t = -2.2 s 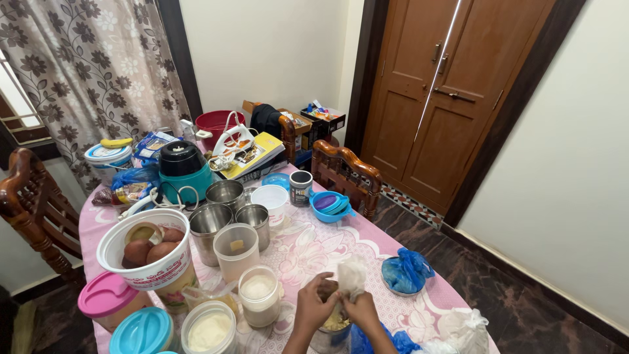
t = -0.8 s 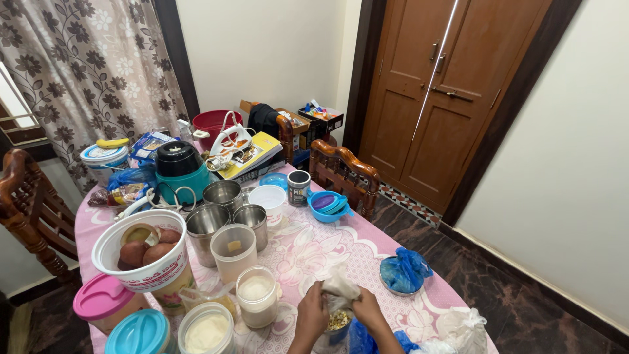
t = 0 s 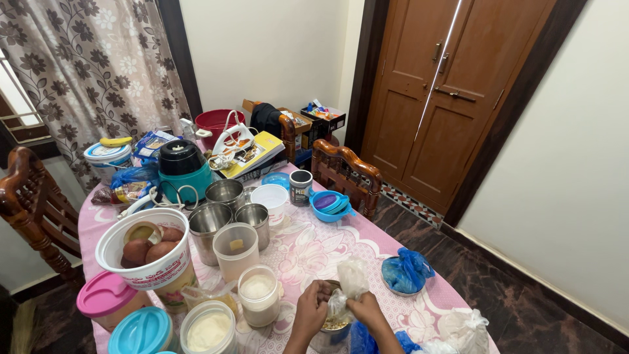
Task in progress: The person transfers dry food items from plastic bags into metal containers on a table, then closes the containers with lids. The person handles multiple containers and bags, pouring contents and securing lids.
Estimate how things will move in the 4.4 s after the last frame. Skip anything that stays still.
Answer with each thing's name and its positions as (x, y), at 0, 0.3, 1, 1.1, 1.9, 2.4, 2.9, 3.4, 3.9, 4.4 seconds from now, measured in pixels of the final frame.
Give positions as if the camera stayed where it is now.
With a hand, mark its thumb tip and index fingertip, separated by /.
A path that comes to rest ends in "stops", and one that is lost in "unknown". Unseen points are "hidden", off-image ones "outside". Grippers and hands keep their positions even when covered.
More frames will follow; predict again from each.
translucent white plastic bag: (349, 285) (352, 285) (372, 301) (378, 302) (370, 349) (382, 339) outside (387, 353) outside (380, 350)
left hand: (323, 301)/(329, 288) (327, 305)/(329, 293) (332, 320)/(331, 299) (328, 321)/(325, 299) (347, 345)/(355, 334) (369, 325)/(372, 330) (377, 351)/(383, 353) (387, 349)/(386, 346) (384, 353)/(381, 342) (381, 345)/(373, 337)
right hand: (347, 301)/(347, 301) (351, 297)/(347, 297) (373, 291)/(367, 283) (377, 290)/(372, 284) (369, 349)/(369, 330) (395, 330)/(393, 333) (389, 345)/(390, 343) (385, 336)/(381, 339) (392, 336)/(390, 340) (385, 352)/(390, 343)

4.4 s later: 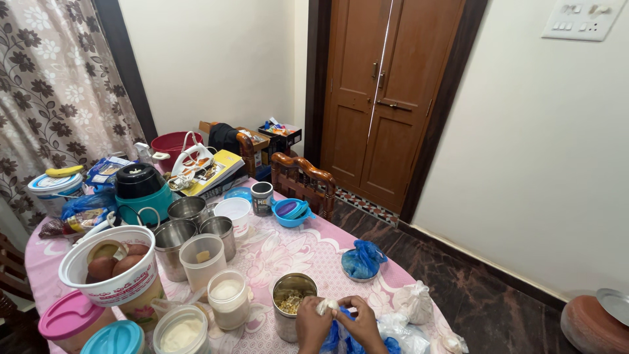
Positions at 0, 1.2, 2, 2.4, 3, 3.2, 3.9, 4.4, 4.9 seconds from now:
translucent white plastic bag: (327, 307) (345, 312) (375, 318) (373, 294) stops
large steel canister: (293, 306) (293, 306) (293, 306) (293, 306) (293, 306) (293, 306) (293, 304) (291, 297) (280, 269)
crumpled empty blue plastic bag: (343, 337) (343, 337) (350, 331) (348, 332) (342, 323) (334, 322) (343, 322) stops
left hand: (331, 308)/(325, 303) (352, 309)/(355, 314) (353, 320)/(343, 308) (350, 325)/(341, 310) (343, 317)/(336, 301) (332, 312)/(329, 298) (279, 306)/(265, 294) (278, 295)/(266, 282) (269, 274)/(257, 262)
right hand: (335, 314)/(340, 307) (353, 313)/(356, 312) (375, 327)/(379, 325) (372, 326)/(373, 308) (350, 319)/(350, 307) (339, 319)/(339, 308) (307, 296)/(312, 289) (305, 288)/(306, 276) (293, 265)/(298, 252)

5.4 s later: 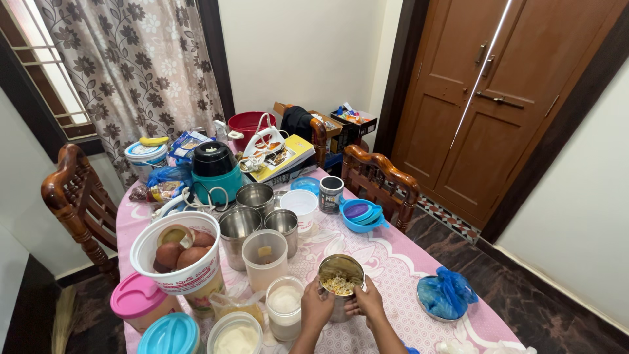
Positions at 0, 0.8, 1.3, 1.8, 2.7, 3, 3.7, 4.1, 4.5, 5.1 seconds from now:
smaller steel canister: (282, 230) (282, 230) (282, 230) (285, 223) (360, 227) (395, 258) (354, 337) (350, 343) (351, 343) (344, 335)
left hand: (332, 292)/(318, 274) (302, 261)/(293, 248) (285, 239)/(280, 227) (283, 236)/(278, 224) (309, 247)/(301, 234) (334, 267)/(327, 251) (346, 346)/(334, 327) outside/(330, 336) outside/(334, 333) (391, 347)/(384, 325)
right hand: (355, 286)/(360, 273) (327, 264)/(327, 258) (299, 246)/(298, 237) (300, 240)/(289, 223) (360, 234)/(358, 233) (399, 266)/(396, 264) outside outside outside outside/(411, 353)

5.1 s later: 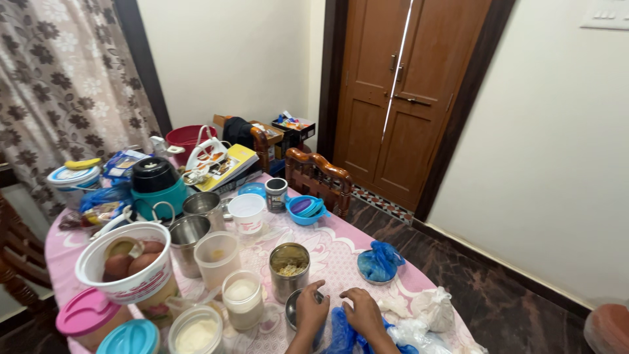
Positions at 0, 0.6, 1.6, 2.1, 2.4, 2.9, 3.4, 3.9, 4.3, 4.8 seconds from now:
blue plastic bag of dry food: (380, 261) (380, 261) (379, 259) (379, 260) (378, 259) (372, 276) (360, 283) (357, 284) (359, 286) (363, 280)
round steel lid: (375, 269) (375, 269) (372, 267) (373, 267) (372, 266) hidden hidden hidden (361, 290) (361, 290)
left hand: (328, 297)/(322, 283) (361, 276)/(356, 265) (362, 271)/(355, 263) (360, 273)/(352, 264) (360, 275)/(352, 267) (356, 278)/(348, 270) stops
right hand: (344, 305)/(343, 297) (378, 281)/(377, 273) (374, 281)/(372, 271) (379, 281)/(374, 272) (378, 285)/(370, 273) (356, 295)/(356, 290) (366, 276)/(368, 265) (357, 293)/(369, 262) (373, 276)/(371, 262) (380, 270)/(377, 259)

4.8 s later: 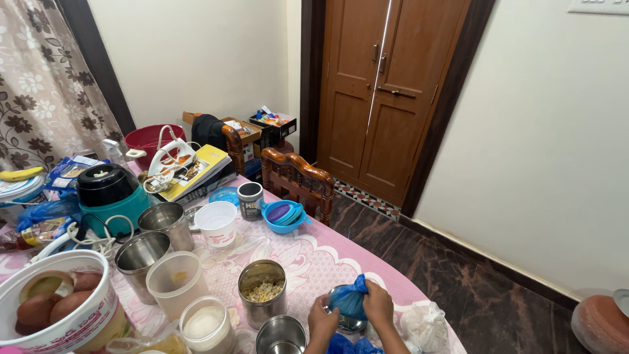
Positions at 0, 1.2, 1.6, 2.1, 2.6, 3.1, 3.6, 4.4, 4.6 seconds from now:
blue plastic bag of dry food: (349, 299) (273, 334) (258, 344) (262, 345) (264, 345) (261, 345) (266, 347) (267, 352) (269, 353)
left hand: (338, 307)/(328, 295) (245, 338)/(274, 325) (239, 342)/(234, 334) (257, 340)/(240, 334) (263, 340)/(236, 333) (268, 342)/(238, 332) (271, 344)/(242, 333) (273, 349)/(247, 335) (277, 353)/(250, 335)
right hand: (367, 293)/(364, 279) (291, 319)/(287, 311) (275, 325)/(269, 318) (278, 341)/(275, 329) (290, 352)/(282, 315) outside/(284, 335) outside/(289, 340) (289, 342)/(280, 332) (285, 343)/(276, 329)

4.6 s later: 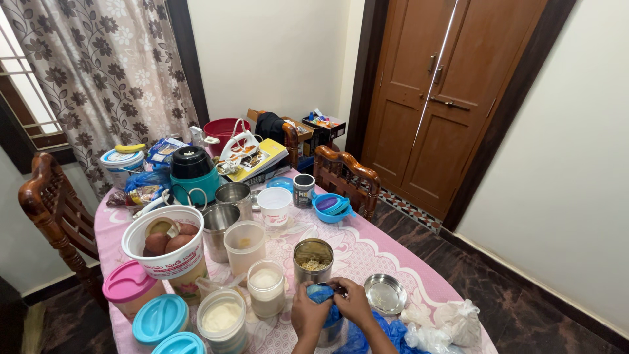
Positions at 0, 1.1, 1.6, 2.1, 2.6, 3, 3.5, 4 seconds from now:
blue plastic bag of dry food: (323, 300) (333, 298) (332, 299) (331, 300) (329, 299) (329, 294) (331, 286) (337, 276)
left hand: (331, 300)/(310, 283) (321, 307)/(319, 301) (315, 294)/(314, 290) (323, 302)/(314, 290) (325, 290)/(321, 286) (317, 294)/(309, 295) (327, 287)/(323, 282) (318, 303)/(313, 288)
right hand: (337, 294)/(330, 283) (351, 281)/(348, 281) (328, 302)/(338, 275) (346, 295)/(342, 286) (333, 302)/(333, 293) (340, 286)/(335, 279) (327, 298)/(339, 303) (340, 274)/(337, 282)

